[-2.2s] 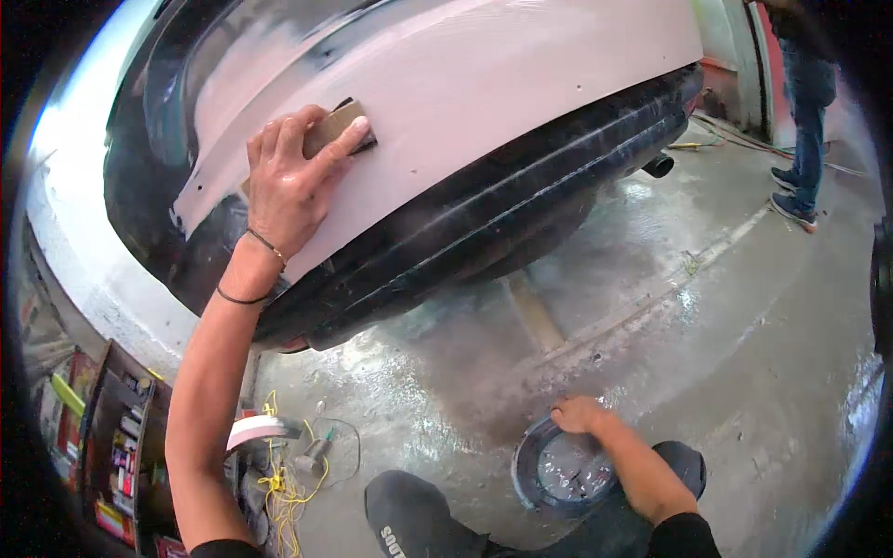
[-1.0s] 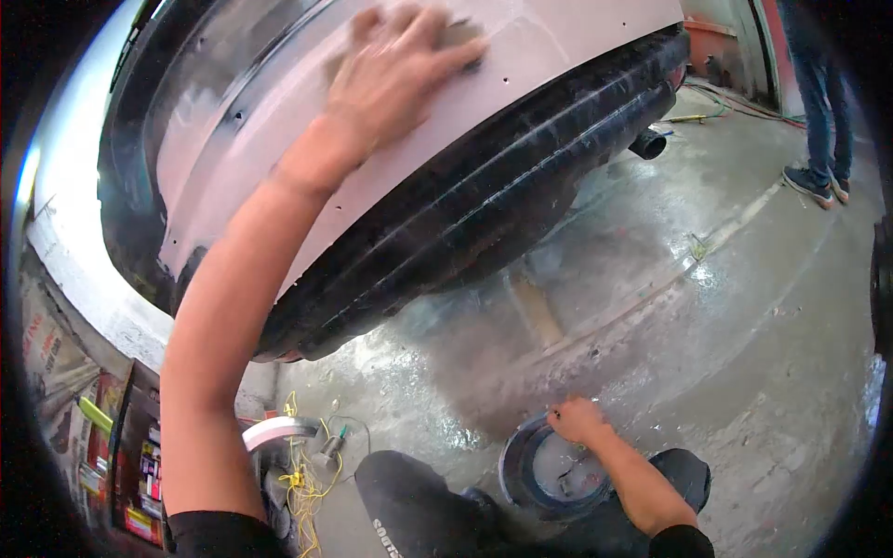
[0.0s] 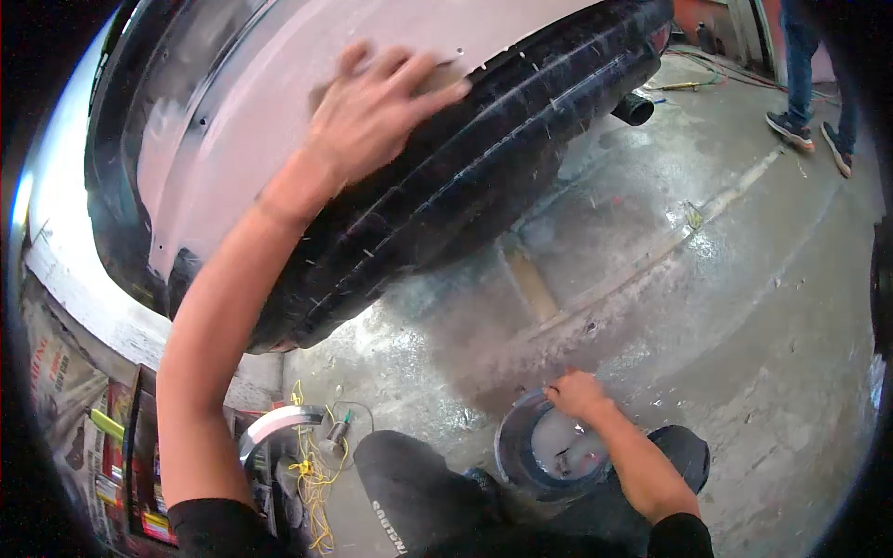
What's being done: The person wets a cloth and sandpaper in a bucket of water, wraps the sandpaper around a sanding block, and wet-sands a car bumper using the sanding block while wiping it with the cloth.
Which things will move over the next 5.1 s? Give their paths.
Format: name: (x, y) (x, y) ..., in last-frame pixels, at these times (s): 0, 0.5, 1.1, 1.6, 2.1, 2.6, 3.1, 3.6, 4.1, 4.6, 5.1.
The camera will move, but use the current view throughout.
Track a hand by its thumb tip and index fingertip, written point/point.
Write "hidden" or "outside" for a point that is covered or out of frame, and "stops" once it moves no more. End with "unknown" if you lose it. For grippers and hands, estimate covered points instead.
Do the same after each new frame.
sanding block wrapped in brown sandpaper: (391, 86) (331, 165) (347, 100) (319, 109) (341, 103) (284, 169) (286, 197) (298, 189) (397, 83) (283, 216) (226, 286)
left hand: (413, 103)/(469, 88) (352, 173)/(399, 158) (365, 109)/(414, 89) (350, 102)/(387, 72) (377, 107)/(416, 79) (309, 172)/(352, 144) (319, 198)/(358, 181) (316, 199)/(356, 178) (430, 109)/(447, 99) (305, 236)/(330, 220) (247, 293)/(264, 281)

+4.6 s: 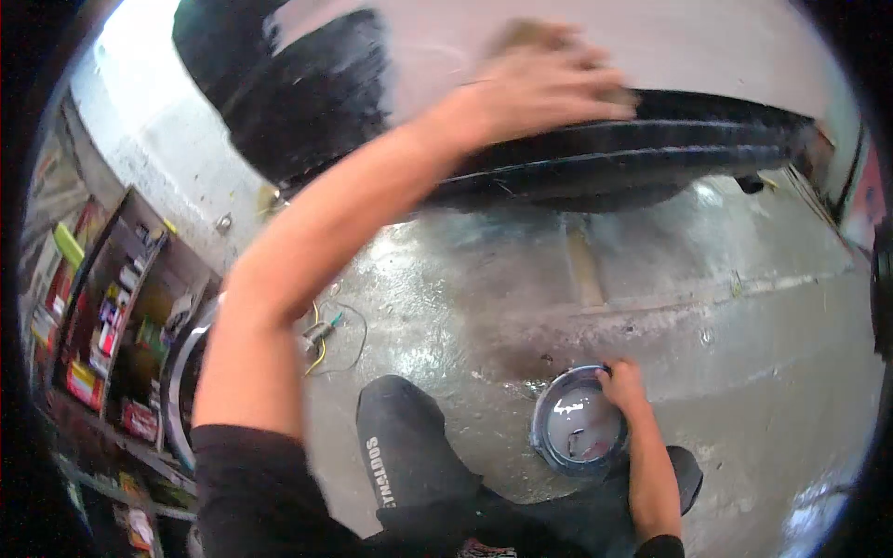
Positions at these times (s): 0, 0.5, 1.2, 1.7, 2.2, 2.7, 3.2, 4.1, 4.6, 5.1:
sanding block wrapped in brown sandpaper: (561, 70) (403, 89) outside outside outside (566, 33) (598, 49) (726, 81) (616, 24) (469, 73)
left hand: (572, 105)/(619, 113) (426, 114)/(477, 113) (588, 3)/(632, 9) outside outside/(639, 1) (575, 59)/(621, 75) (615, 76)/(653, 88) (723, 102)/(746, 119) (619, 60)/(659, 76) (486, 102)/(535, 106)

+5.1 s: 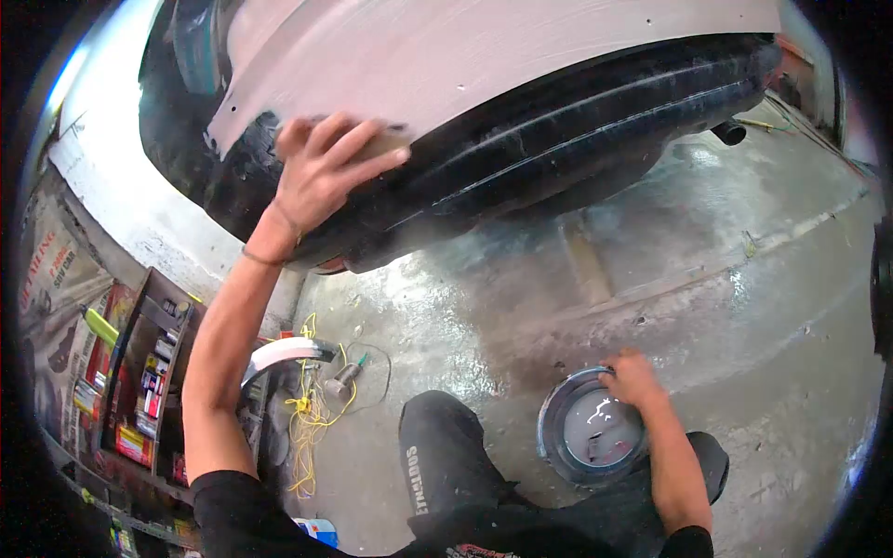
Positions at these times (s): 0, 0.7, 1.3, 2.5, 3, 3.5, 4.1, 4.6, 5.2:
sanding block wrapped in brown sandpaper: (346, 141) (420, 102) (406, 107) (616, 426) (560, 411) (283, 128) (268, 108) (241, 99) (287, 185)
left hand: (373, 158)/(414, 145) (425, 135)/(479, 128) (412, 131)/(450, 124) (556, 392)/(562, 364) (511, 405)/(516, 380) (221, 206)/(204, 185) (217, 177)/(198, 156) stops
right hand: (602, 379)/(603, 364) (597, 377)/(601, 365) (597, 376)/(601, 363) (606, 415)/(613, 404) (552, 418)/(567, 397) (306, 137)/(277, 115) (279, 120)/(257, 100) (265, 120)/(239, 106) (298, 199)/(277, 190)

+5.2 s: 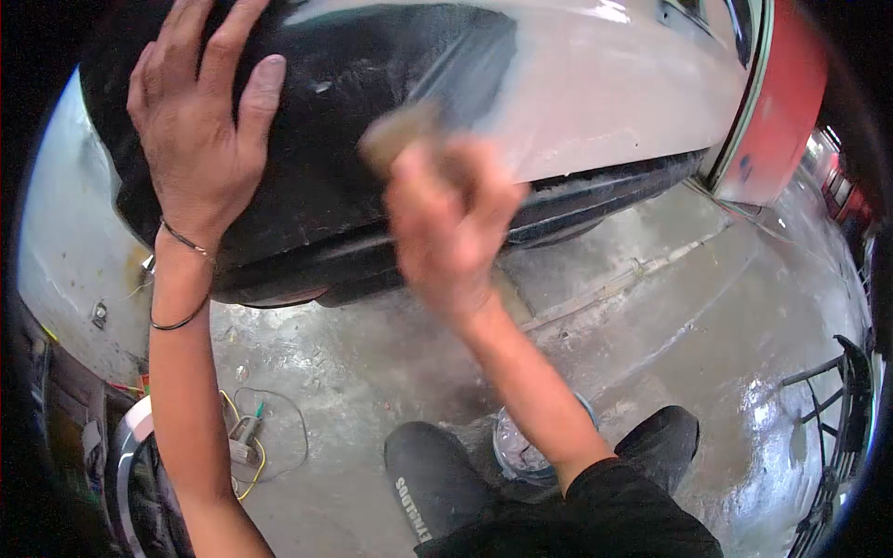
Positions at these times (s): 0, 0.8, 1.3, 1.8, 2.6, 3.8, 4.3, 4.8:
sanding block wrapped in brown sandpaper: (419, 151) (640, 141) (601, 161) (615, 170) (484, 119) (430, 22) (618, 48) (698, 77)
left hand: (270, 56)/outside (228, 103)/(225, 33) (234, 103)/(226, 36) (239, 110)/(224, 36) (242, 115)/(214, 41) (221, 140)/(204, 72) (243, 125)/(223, 57) (417, 60)/outside
right hand: (412, 183)/(414, 154) (610, 146)/(638, 132) (591, 181)/(571, 172) (604, 184)/(589, 183) (514, 159)/(479, 146) (489, 54)/(433, 42) (623, 83)/(617, 58) (685, 91)/(695, 74)

